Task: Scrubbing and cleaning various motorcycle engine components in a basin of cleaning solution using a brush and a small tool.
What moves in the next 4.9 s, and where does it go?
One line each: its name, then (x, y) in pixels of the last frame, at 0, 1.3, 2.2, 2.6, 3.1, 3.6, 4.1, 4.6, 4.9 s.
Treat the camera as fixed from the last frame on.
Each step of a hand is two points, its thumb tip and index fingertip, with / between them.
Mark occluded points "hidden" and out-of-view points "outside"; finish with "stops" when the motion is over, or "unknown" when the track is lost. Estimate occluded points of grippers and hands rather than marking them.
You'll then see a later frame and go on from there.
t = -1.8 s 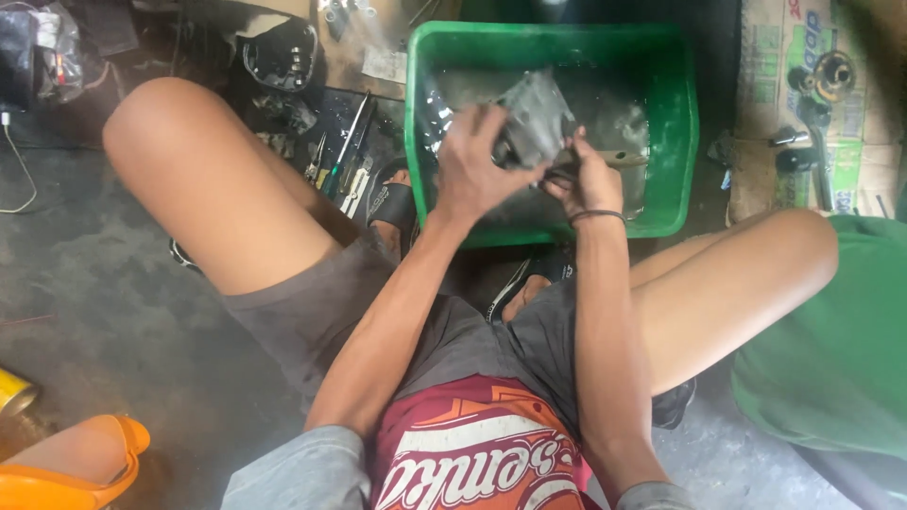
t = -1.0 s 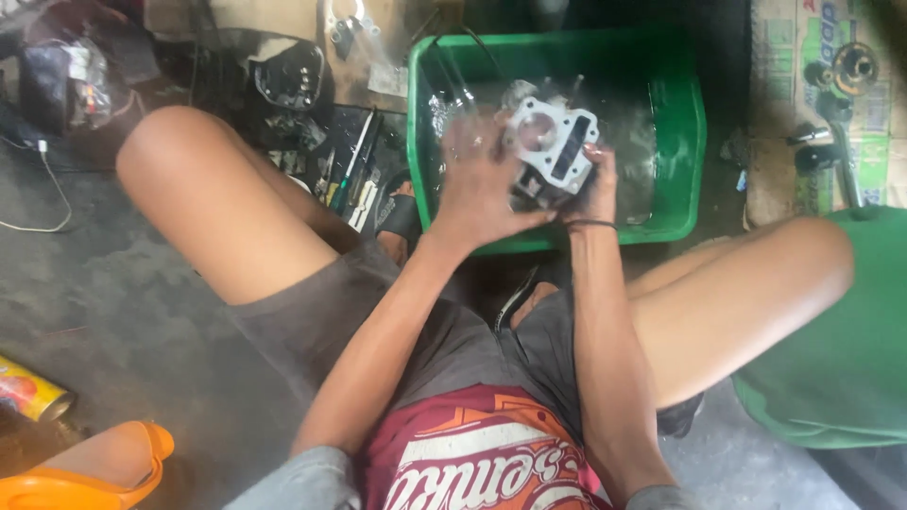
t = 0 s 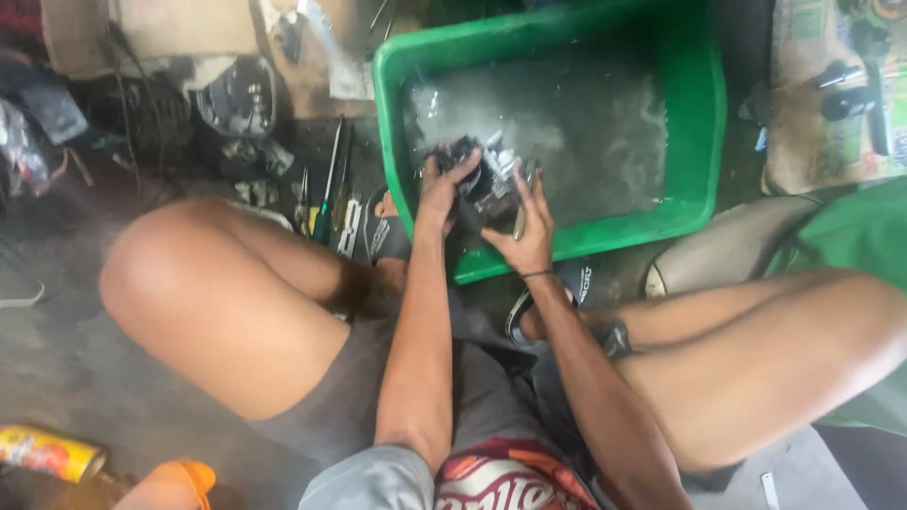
black and silver engine cylinder head: (476, 176) (469, 178) (466, 195) (472, 197) (467, 196) (468, 205) stops
wooden-handled paintbrush: (524, 201) (481, 226) (476, 258) (486, 247) (483, 251) (470, 251) (542, 214) (488, 246) (487, 245)
left hand: (481, 149)/(456, 150) (459, 188)/(446, 169) (491, 231)/(467, 176) (481, 222)/(459, 172) (468, 217)/(452, 173) (467, 222)/(452, 190) (463, 225)/(427, 179) (447, 214)/(436, 183) (338, 194)/(332, 170)
right hand: (479, 233)/(515, 170) (476, 228)/(482, 219) (482, 217)/(474, 209) (507, 218)/(497, 213) (501, 223)/(495, 219) (485, 226)/(477, 223) (547, 186)/(549, 183) (498, 224)/(495, 216) (494, 223)/(496, 220)

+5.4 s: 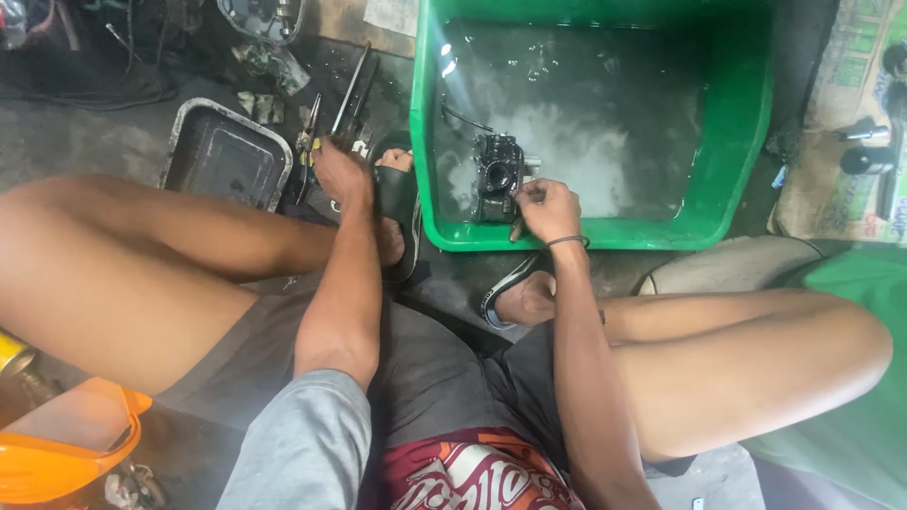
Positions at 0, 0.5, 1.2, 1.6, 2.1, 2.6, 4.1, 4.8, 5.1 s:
black and silver engine cylinder head: (497, 177) (497, 177) (505, 155) stops
yellow-handled metal scraping tool: (356, 113) (344, 124) (551, 175) (532, 207) (526, 198) (517, 189) (544, 186) (538, 179) (535, 182)
left hand: (351, 155)/(334, 144) (365, 160)/(351, 158) (499, 193)/(478, 153) (516, 203)/(476, 139) (521, 204)/(485, 138) (509, 201)/(474, 132) (503, 209)/(492, 139) stops
right hand: (522, 200)/(522, 195) (538, 189)/(536, 187) (558, 195)/(561, 196) (535, 220)/(540, 216) (518, 224)/(525, 210) (513, 220)/(514, 198) (558, 199)/(551, 189) (555, 198)/(549, 188) (553, 203)/(555, 202)

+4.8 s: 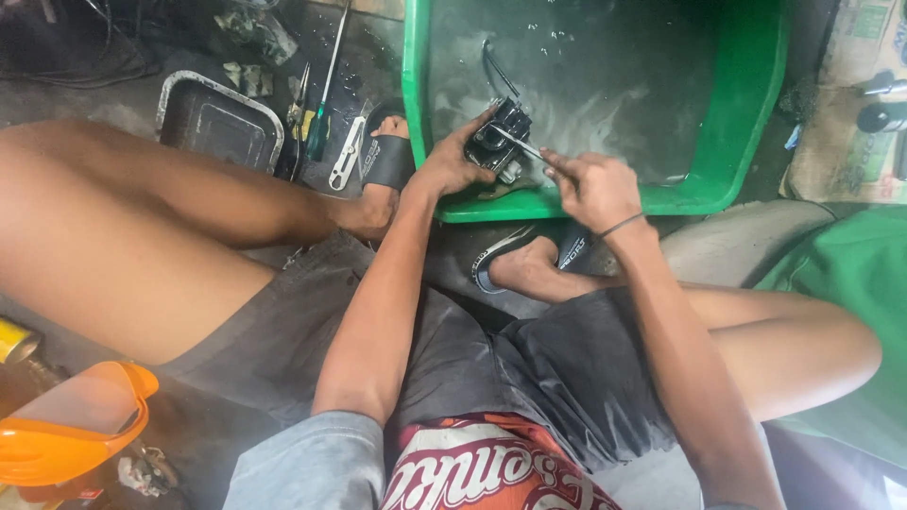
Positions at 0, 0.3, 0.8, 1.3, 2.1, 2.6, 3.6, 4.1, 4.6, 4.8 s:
left hand: (495, 181)/(492, 112) (498, 181)/(492, 114) (504, 173)/(484, 109) (494, 177)/(494, 112) (483, 167)/(488, 107) (479, 165)/(494, 109) (484, 166)/(486, 103) (482, 169)/(486, 108) (519, 167)/(463, 90) (535, 160)/(458, 101)
right hand: (553, 174)/(547, 164) (552, 179)/(554, 179) (533, 186)/(528, 165) (553, 172)/(545, 159) (563, 184)/(557, 172) (554, 176)/(552, 166) (556, 163)/(549, 153) (553, 173)/(548, 165) (550, 165)/(549, 154) (550, 174)/(547, 162)

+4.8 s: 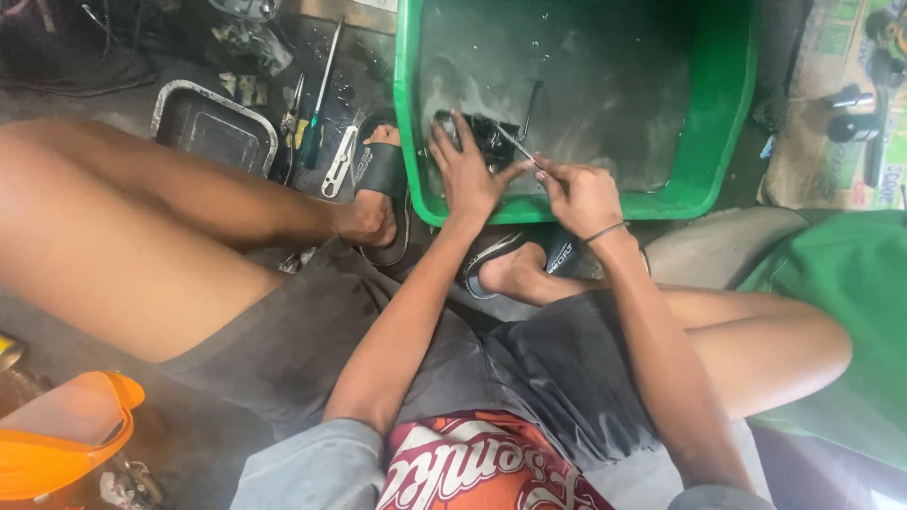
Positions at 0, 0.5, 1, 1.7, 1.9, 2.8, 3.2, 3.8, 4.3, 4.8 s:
yellow-handled metal scraping tool: (527, 153) (520, 159) (531, 156) (602, 164) (593, 164) (514, 168) (518, 162) (529, 147) stops
left hand: (529, 168)/(455, 110) (502, 172)/(453, 100) (490, 180)/(463, 97) (491, 175)/(459, 94) (497, 173)/(448, 98) (499, 175)/(450, 109) (493, 171)/(452, 104) stops
right hand: (543, 181)/(540, 170) (537, 187)/(534, 169) (555, 173)/(547, 156) (609, 177)/(602, 165) (598, 183)/(599, 170) (526, 199)/(523, 181) (537, 193)/(532, 167) (555, 165)/(540, 144) (541, 181)/(534, 155) (550, 174)/(541, 152)

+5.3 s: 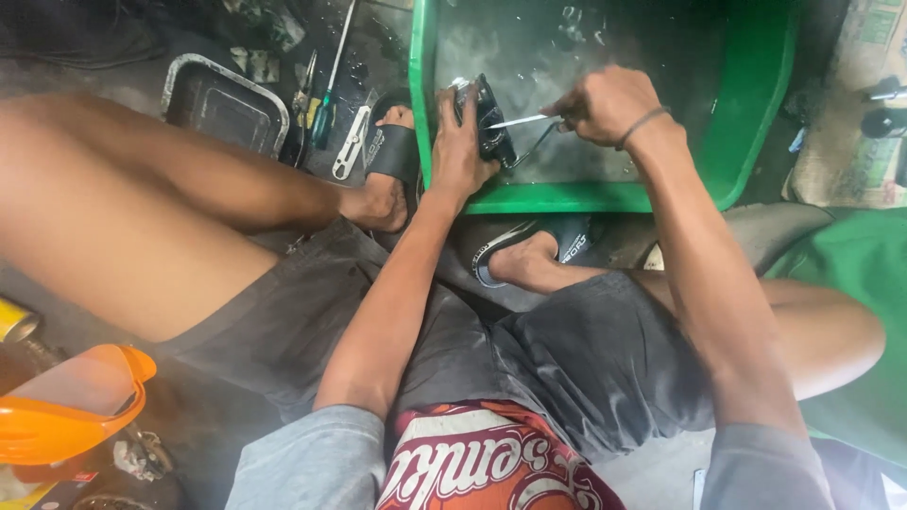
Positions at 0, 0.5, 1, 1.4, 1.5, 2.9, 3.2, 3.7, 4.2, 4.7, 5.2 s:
black and silver engine cylinder head: (485, 123) (480, 116) (495, 113) (514, 124) (513, 124) (500, 120) (499, 117) (499, 114) (502, 116) (502, 109) (505, 116)
yellow-handled metal scraping tool: (536, 118) (601, 121) (548, 162) (540, 150) (546, 148) (540, 153) (552, 153) (530, 154) (548, 139) (525, 149) (529, 132)
left hand: (490, 165)/(474, 84) (497, 168)/(448, 90) (493, 157)/(480, 72) (497, 167)/(509, 87) (497, 169)/(508, 88) (489, 160)/(490, 80) (489, 159)/(491, 75) (493, 157)/(486, 73) (492, 156)/(492, 67) (516, 157)/(479, 88) (479, 150)/(501, 88)
right hand: (581, 119)/(554, 112) (617, 152)/(623, 141) (564, 182)/(560, 161) (568, 166)/(578, 164) (571, 162)/(580, 150) (563, 179)/(551, 159) (569, 180)/(562, 157) (540, 195)/(543, 160) (571, 171)/(562, 149) (542, 182)/(540, 153) (557, 153)/(545, 134)

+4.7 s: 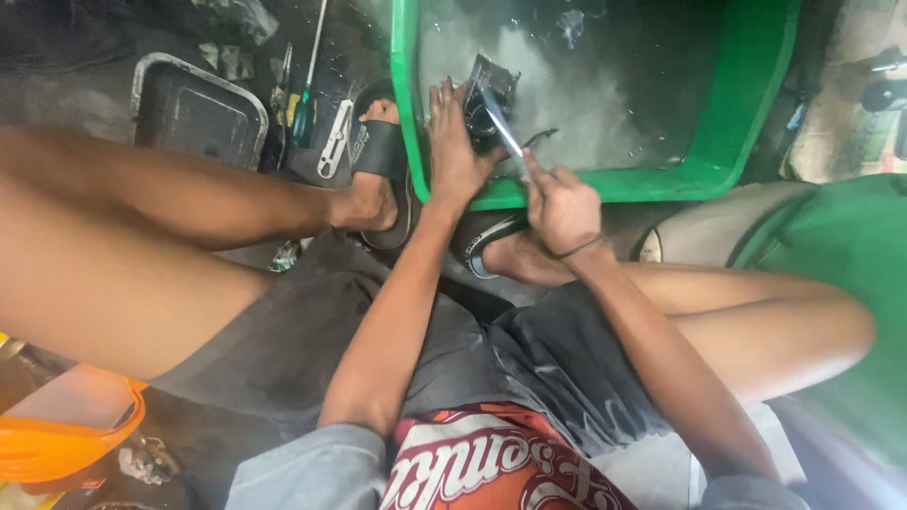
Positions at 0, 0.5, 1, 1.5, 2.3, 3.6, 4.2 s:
yellow-handled metal scraping tool: (513, 146) (516, 129) (529, 125) (527, 125) (522, 128) (580, 131) (519, 157)
left hand: (505, 154)/(465, 84) (467, 148)/(487, 84) (466, 136)/(477, 85) (487, 148)/(462, 64) (502, 132)/(460, 72) (498, 149)/(469, 81) (496, 147)/(468, 82)
right hand: (532, 179)/(528, 150) (545, 150)/(532, 131) (553, 150)/(546, 129) (550, 152)/(539, 129) (541, 157)/(534, 130) (599, 149)/(594, 137) (532, 173)/(541, 174)

